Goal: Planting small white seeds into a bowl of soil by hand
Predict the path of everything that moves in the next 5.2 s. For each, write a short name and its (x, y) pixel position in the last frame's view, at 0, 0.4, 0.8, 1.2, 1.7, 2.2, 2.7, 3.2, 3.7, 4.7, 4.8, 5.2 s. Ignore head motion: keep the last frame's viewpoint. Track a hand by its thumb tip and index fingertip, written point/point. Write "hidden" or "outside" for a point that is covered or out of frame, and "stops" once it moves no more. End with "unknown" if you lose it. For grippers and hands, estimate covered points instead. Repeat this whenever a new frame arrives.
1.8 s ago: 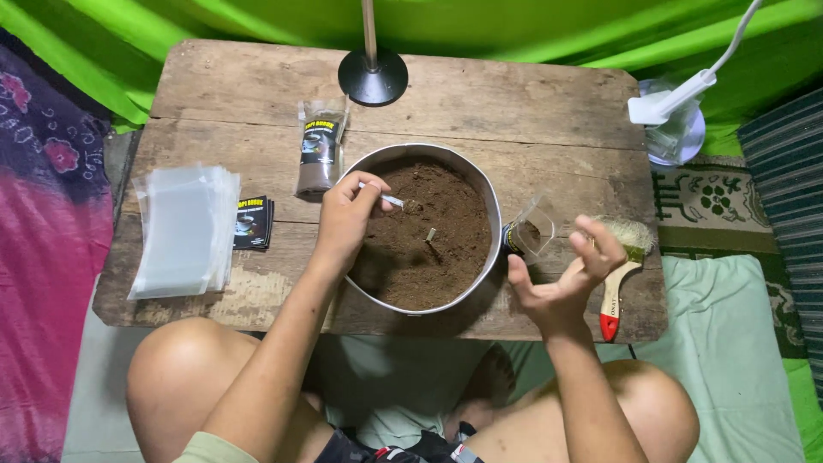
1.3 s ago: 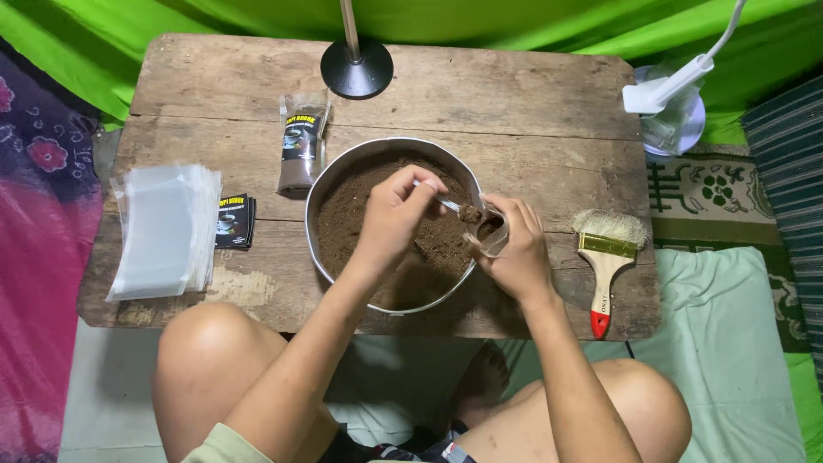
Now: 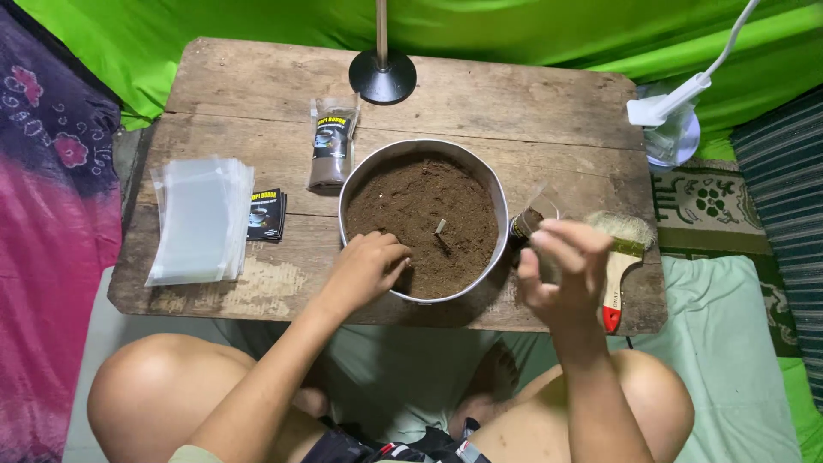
small plastic spoon: hidden hidden hidden hidden hidden hidden (397, 229) (406, 236) (407, 236) (406, 232) (406, 229) (422, 194)
small plastic spoon: (440, 228) (436, 231) (432, 200) (430, 208) (444, 241) (438, 231) (444, 232) (432, 239) (445, 227) (449, 229) stops
left hand: (406, 265)/(408, 258) (423, 258)/(421, 257) (397, 215)/(399, 213) (419, 226)/(415, 229) (402, 264)/(402, 259) (420, 244)/(416, 244) (381, 221)/(395, 217) (393, 225)/(406, 224) (395, 226)/(407, 226) (394, 222)/(406, 222) (393, 220)/(406, 217) (403, 186)/(414, 182)
right hand: (524, 251)/(536, 237) (437, 233)/(436, 227) (436, 205)/(430, 197) (435, 209)/(432, 206) (446, 244)/(439, 237) (441, 235)/(436, 229) (458, 240)/(447, 235) (443, 241)/(434, 240) (455, 230)/(447, 227) (455, 230)/(448, 226) (450, 234)/(443, 229) (498, 268)/(546, 253)

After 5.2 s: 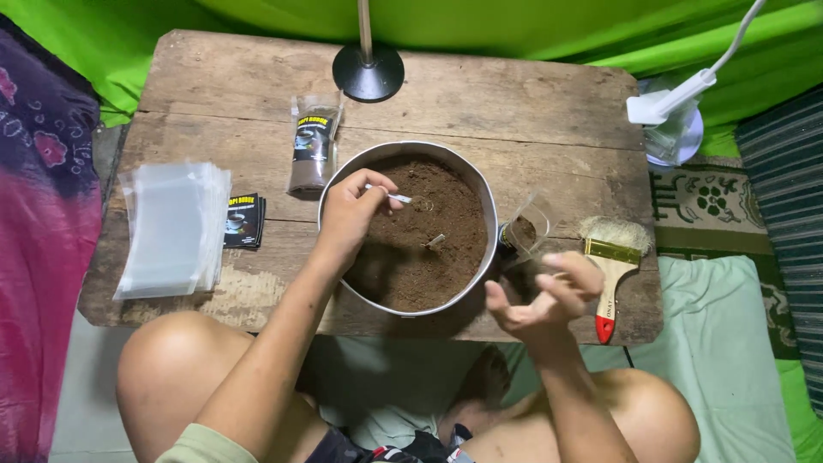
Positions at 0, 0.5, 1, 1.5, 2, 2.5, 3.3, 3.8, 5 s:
small plastic spoon: (404, 199) (459, 209) (453, 208) (387, 229) hidden hidden hidden (385, 219) (378, 223)
small plastic spoon: (436, 240) (436, 240) (436, 240) (436, 240) (436, 240) (436, 240) (423, 200) (424, 217) (418, 235)
open clear pouch with black label: (523, 230) (501, 236) (515, 233) (521, 225) stops
left hand: (383, 190)/(395, 187) (437, 199)/(451, 194) (421, 211)/(441, 204) (372, 236)/(378, 231) (404, 277)/(404, 265) (401, 250)/(394, 248) (401, 211)/(399, 208) (374, 214)/(385, 212) (360, 217)/(375, 213)
right hand: (481, 280)/(531, 267) (478, 247)/(503, 199) (492, 234)/(521, 192) (493, 238)/(535, 191) (505, 241)/(585, 183) (432, 250)/(432, 204) (426, 203)/(421, 197) (430, 218)/(423, 214) (418, 237)/(414, 227)

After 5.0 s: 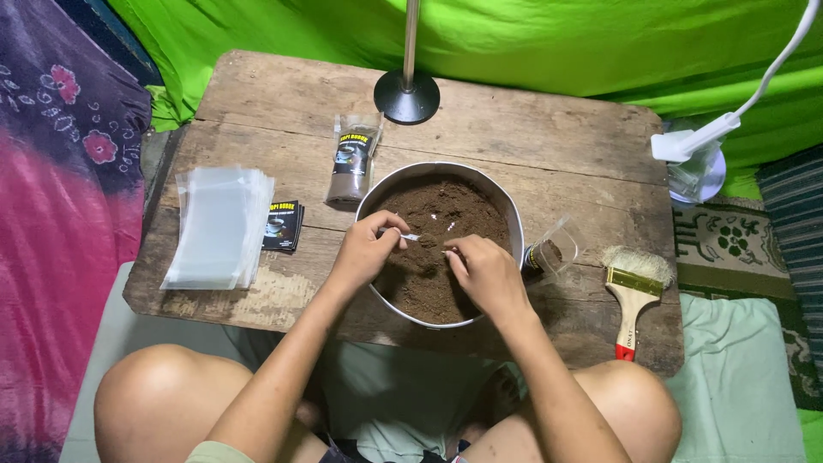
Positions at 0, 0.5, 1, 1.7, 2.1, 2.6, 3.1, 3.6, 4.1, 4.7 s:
small plastic spoon: (411, 238) (438, 215) (522, 232) (442, 220) hidden hidden hidden hidden hidden hidden
small plastic spoon: (449, 252) (449, 256) (449, 256) (449, 256) (449, 256) (449, 256) (455, 202) (453, 234) (450, 280) (443, 257)
open clear pouch with black label: (549, 252) (549, 252) (528, 254) (551, 248) stops
left hand: (396, 232)/(409, 229) (419, 207)/(433, 197) (501, 236)/(517, 220) (425, 212)/(435, 207) (411, 272)/(408, 258) (416, 272)/(415, 265) (428, 213)/(434, 207) (425, 239)/(424, 238) (409, 286)/(404, 289) (416, 262)/(413, 266)
right hand: (449, 254)/(446, 245) (538, 268)/(627, 241) (507, 259)/(540, 211) (525, 257)/(578, 208) (527, 265)/(601, 202) (456, 274)/(459, 228) (456, 216)/(452, 203) (457, 240)/(454, 236) (456, 286)/(451, 279) (446, 265)/(438, 253)

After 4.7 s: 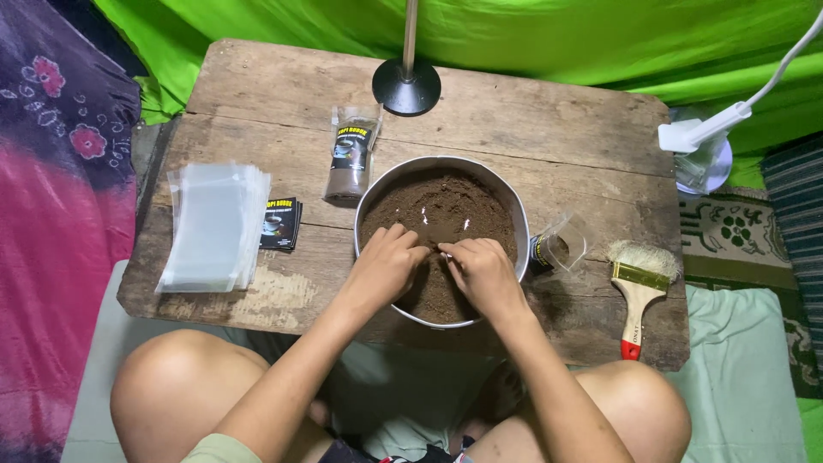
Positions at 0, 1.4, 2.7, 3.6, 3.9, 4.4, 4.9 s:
small plastic spoon: hidden (424, 248) (421, 248) (419, 250) (422, 251) (425, 231) (503, 212)
open clear pouch with black label: (557, 247) (557, 247) (557, 247) (557, 247) (557, 247) (557, 247) (541, 253)
left hand: (419, 260)/(416, 264) (417, 232)/(425, 239) (413, 230)/(421, 235) (417, 236)/(423, 241) (419, 235)/(424, 240) (417, 214)/(425, 219) (490, 193)/(498, 198)
right hand: (450, 263)/(441, 250) (457, 254)/(443, 249) (462, 256)/(448, 253) (456, 261)/(442, 259) (465, 258)/(452, 252) (475, 287)/(467, 265) (516, 259)/(545, 216)

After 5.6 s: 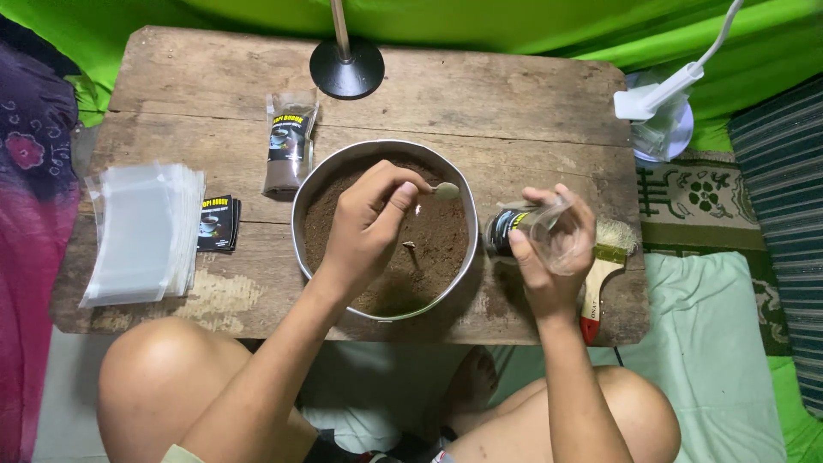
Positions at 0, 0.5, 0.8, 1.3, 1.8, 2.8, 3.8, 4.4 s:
small plastic spoon: (410, 248) (410, 248) (410, 248) (410, 248) (412, 195) (413, 282) (397, 220) (423, 222)
open clear pouch with black label: (534, 231) (503, 231) stops
left hand: (413, 182)/(431, 188) (363, 243)/(363, 238) (346, 257)/(347, 252) (361, 253)/(365, 247) (355, 199)/(359, 189) (344, 298)/(348, 297) (372, 226)/(382, 218) (349, 214)/(348, 216)
right hand: (513, 231)/(563, 186) (470, 248)/(524, 188) (498, 245)/(557, 178) (410, 250)/(405, 225) (410, 195)/(402, 187) (415, 285)/(405, 279) (398, 222)/(391, 218) (421, 230)/(422, 227)

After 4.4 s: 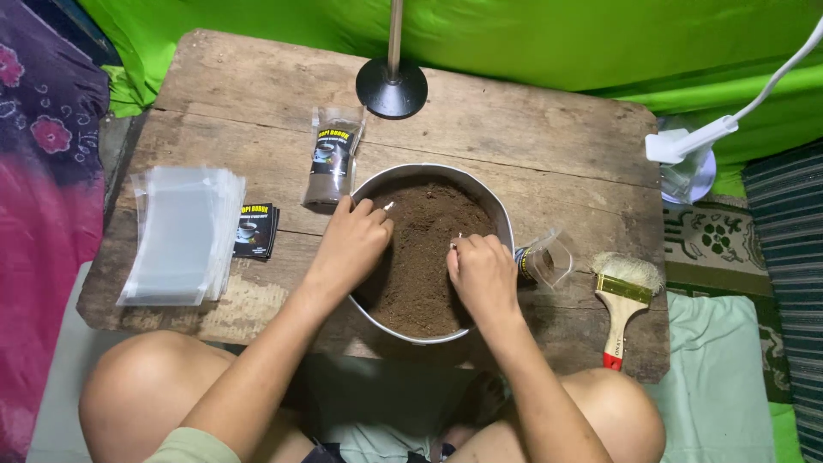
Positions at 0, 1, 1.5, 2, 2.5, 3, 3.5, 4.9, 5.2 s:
small plastic spoon: (455, 243) (433, 301) (439, 263) (444, 227) (438, 262) (454, 294) (436, 280) (432, 265) (443, 295)
left hand: (385, 231)/(383, 232) (414, 306)/(401, 308) (421, 246)/(419, 244) (411, 223)/(414, 216) (420, 265)/(424, 257) (409, 293)/(412, 287) (410, 280)/(417, 274) (414, 273)/(420, 266) (404, 295)/(405, 290)
right hand: (455, 251)/(455, 248) (437, 300)/(431, 297) (432, 248)/(426, 243) (445, 230)/(436, 221) (440, 267)/(432, 258) (454, 298)/(443, 290) (441, 283)/(432, 276) (441, 289)/(428, 274) (443, 301)/(438, 293)

